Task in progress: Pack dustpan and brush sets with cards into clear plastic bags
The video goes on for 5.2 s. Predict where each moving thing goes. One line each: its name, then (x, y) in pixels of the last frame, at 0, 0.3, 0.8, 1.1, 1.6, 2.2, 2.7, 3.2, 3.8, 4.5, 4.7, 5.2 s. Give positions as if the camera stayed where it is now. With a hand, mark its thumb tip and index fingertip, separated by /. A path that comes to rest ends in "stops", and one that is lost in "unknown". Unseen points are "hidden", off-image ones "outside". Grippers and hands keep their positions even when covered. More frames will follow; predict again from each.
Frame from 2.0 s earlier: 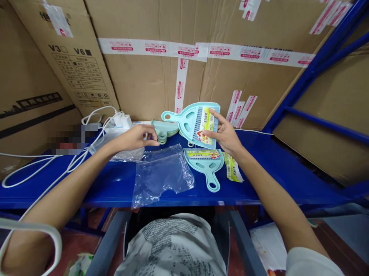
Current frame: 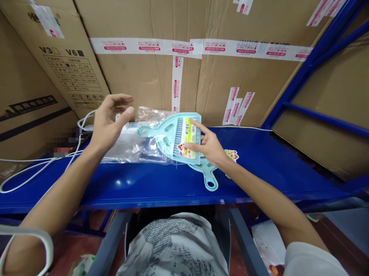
light blue dustpan and brush set with card: (178, 136) (182, 132) (184, 128) (184, 128) (181, 129) (180, 133) (179, 137) (180, 137) (182, 136) (174, 121) (172, 121) (175, 131)
clear plastic bag: (145, 135) (161, 126) (161, 124) (160, 123) (158, 123) (159, 124) (167, 137) (171, 138) (179, 136) (178, 122) (177, 122) (181, 130)
left hand: (135, 112)/(133, 101) (153, 127)/(158, 118) (152, 138)/(161, 129) (150, 134)/(155, 130) (153, 137)/(160, 134) (149, 123)/(152, 125) (156, 128)/(162, 129) (154, 129)/(161, 130) (156, 128)/(163, 131) (144, 116)/(151, 121) (142, 113)/(149, 118) (144, 116)/(150, 121)
right hand: (184, 148)/(189, 119) (187, 143)/(198, 113) (186, 142)/(204, 110) (188, 142)/(203, 109) (185, 149)/(190, 115) (183, 155)/(189, 116) (187, 154)/(184, 125) (196, 129)/(199, 118) (194, 136)/(196, 122) (198, 126)/(207, 113) (192, 135)/(201, 114) (198, 130)/(196, 122)

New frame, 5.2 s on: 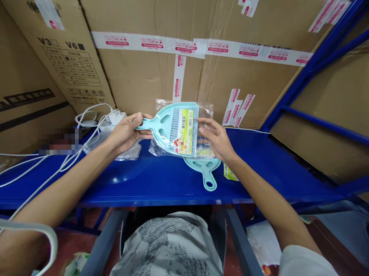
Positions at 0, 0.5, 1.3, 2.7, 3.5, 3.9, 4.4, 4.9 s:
light blue dustpan and brush set with card: (176, 130) (177, 134) (179, 137) (224, 117) (219, 134) (215, 133) stops
light blue dustpan and brush set with card: (204, 165) (204, 165) (204, 165) (204, 165) (204, 165) (204, 165) (204, 165) (192, 161)
clear plastic bag: (182, 129) (183, 134) (185, 137) (224, 117) (219, 133) (216, 133) stops
left hand: (145, 113)/(151, 119) (150, 118)/(155, 123) (154, 120)/(157, 126) (163, 131)/(165, 133) (164, 136)/(165, 136) (166, 137)/(166, 139) stops
right hand: (199, 129)/(197, 121) (197, 133)/(197, 120) (187, 148)/(183, 132) (231, 114)/(229, 103) (211, 130)/(210, 129) (214, 146)/(210, 138) (211, 137)/(207, 130) (216, 176)/(194, 143)

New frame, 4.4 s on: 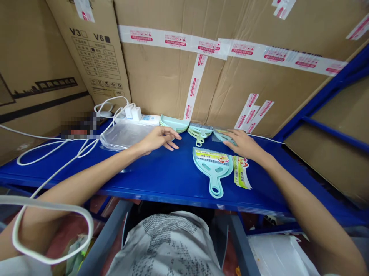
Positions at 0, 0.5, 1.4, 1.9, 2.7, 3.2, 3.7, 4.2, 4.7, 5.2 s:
light blue dustpan and brush set with card: (213, 166) (210, 165) (188, 163) (191, 163) (194, 152) (197, 144) (204, 136) (211, 131) (222, 128) (213, 155)
clear plastic bag: hidden hidden hidden hidden hidden hidden hidden (153, 158) (157, 181) (166, 193)
left hand: (180, 136)/(180, 138) (180, 138)/(179, 140) (168, 166)/(165, 163) (164, 161)/(168, 158) (169, 153)/(172, 150) (161, 134)/(163, 133) unknown
right hand: (223, 141)/(219, 133) (227, 181)/(206, 144) (192, 161)/(199, 143) (205, 145)/(205, 137) (203, 149)/(200, 137) (209, 144)/(205, 131) (216, 137)/(214, 124) (222, 134)/(221, 119) (232, 132)/(229, 116) (222, 151)/(211, 136)

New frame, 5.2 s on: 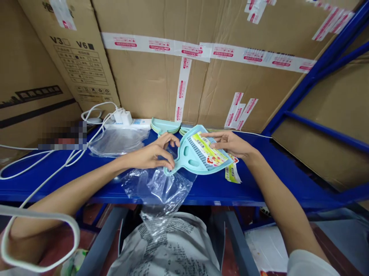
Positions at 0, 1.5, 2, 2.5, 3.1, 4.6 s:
light blue dustpan and brush set with card: (200, 153) (187, 137) (188, 138) (188, 137) (187, 139) (185, 139)
clear plastic bag: (157, 193) (163, 134) (167, 134) (170, 136) (175, 138) (182, 141)
left hand: (174, 169)/(174, 170) (160, 125)/(162, 121) (161, 125)/(165, 125) (160, 128)/(166, 127) (159, 130)/(166, 128) (157, 130)/(162, 130)
right hand: (210, 148)/(200, 136) (200, 141)/(200, 123) (199, 140)/(202, 122) (197, 145)/(196, 127) (197, 142)/(198, 126) (202, 137)/(205, 127)

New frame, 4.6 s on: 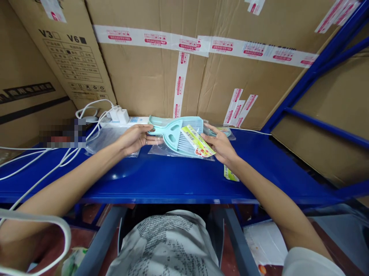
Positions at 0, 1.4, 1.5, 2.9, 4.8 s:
light blue dustpan and brush set with card: (183, 136) (185, 140) (185, 138) (185, 136) (192, 135)
clear plastic bag: (180, 139) (186, 141) (187, 139) (190, 138) (196, 136)
left hand: (154, 128)/(159, 128) (154, 125)/(162, 125) (154, 124)/(162, 125) (155, 126)/(162, 125) (159, 127)/(167, 128)
right hand: (200, 135)/(204, 124) (194, 145)/(190, 138) (196, 142)/(192, 132) (206, 131)/(216, 119) (205, 132)/(208, 128)

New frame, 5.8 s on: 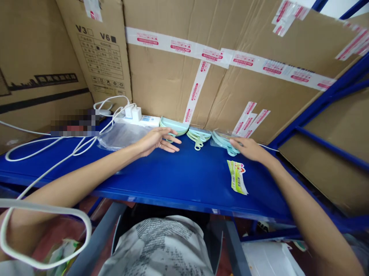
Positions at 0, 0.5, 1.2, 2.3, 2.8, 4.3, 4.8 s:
light blue dustpan: (174, 126) (174, 126) (178, 128) (214, 166) (186, 149) (177, 162) (176, 162)
left hand: (173, 130)/(177, 135) (174, 131)/(177, 135) (172, 136)/(170, 136) (219, 201)/(213, 198) (175, 181)/(181, 183) (173, 172)/(187, 162) (172, 171)/(186, 163)
right hand: (230, 140)/(226, 140) (226, 148)/(224, 140) (214, 145)/(208, 145) (237, 135)/(239, 129) (220, 146)/(217, 144) (209, 179)/(203, 156) (209, 178)/(202, 155)

